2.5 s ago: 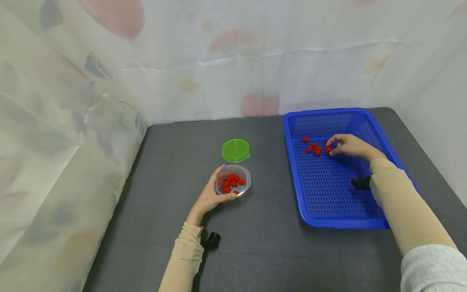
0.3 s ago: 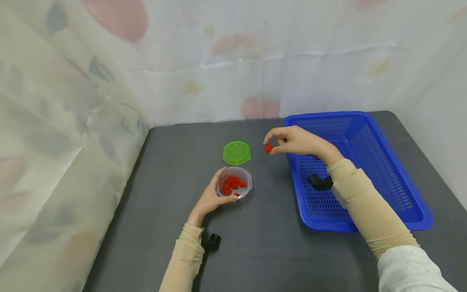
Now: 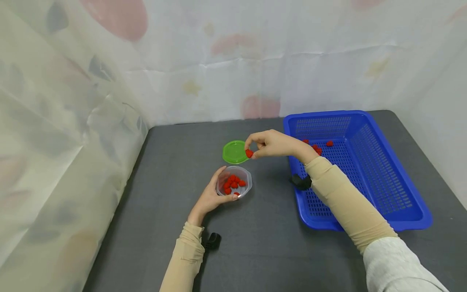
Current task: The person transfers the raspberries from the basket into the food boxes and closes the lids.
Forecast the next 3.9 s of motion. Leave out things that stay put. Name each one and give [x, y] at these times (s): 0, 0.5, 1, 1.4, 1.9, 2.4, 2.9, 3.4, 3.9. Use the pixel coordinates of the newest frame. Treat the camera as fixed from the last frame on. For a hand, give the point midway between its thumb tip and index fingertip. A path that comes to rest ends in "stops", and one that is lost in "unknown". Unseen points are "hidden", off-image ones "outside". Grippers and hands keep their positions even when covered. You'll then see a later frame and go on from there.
red raspberry: [249, 153] [232, 163] [234, 170] [237, 174] [238, 175] [241, 178] stops
right hand: [244, 155] [227, 164] [230, 170] [232, 174] [234, 175] [233, 175] [234, 172] [246, 160] unknown

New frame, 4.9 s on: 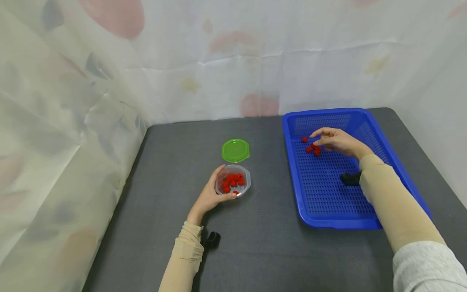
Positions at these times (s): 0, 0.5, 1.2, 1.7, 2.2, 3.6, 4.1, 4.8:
red raspberry: [317, 153] [317, 153] [317, 153] [316, 150] [311, 146] [274, 145] [257, 149] [237, 157]
right hand: [308, 141] [313, 151] [312, 154] [312, 150] [306, 146] [269, 144] [252, 150] [232, 158]

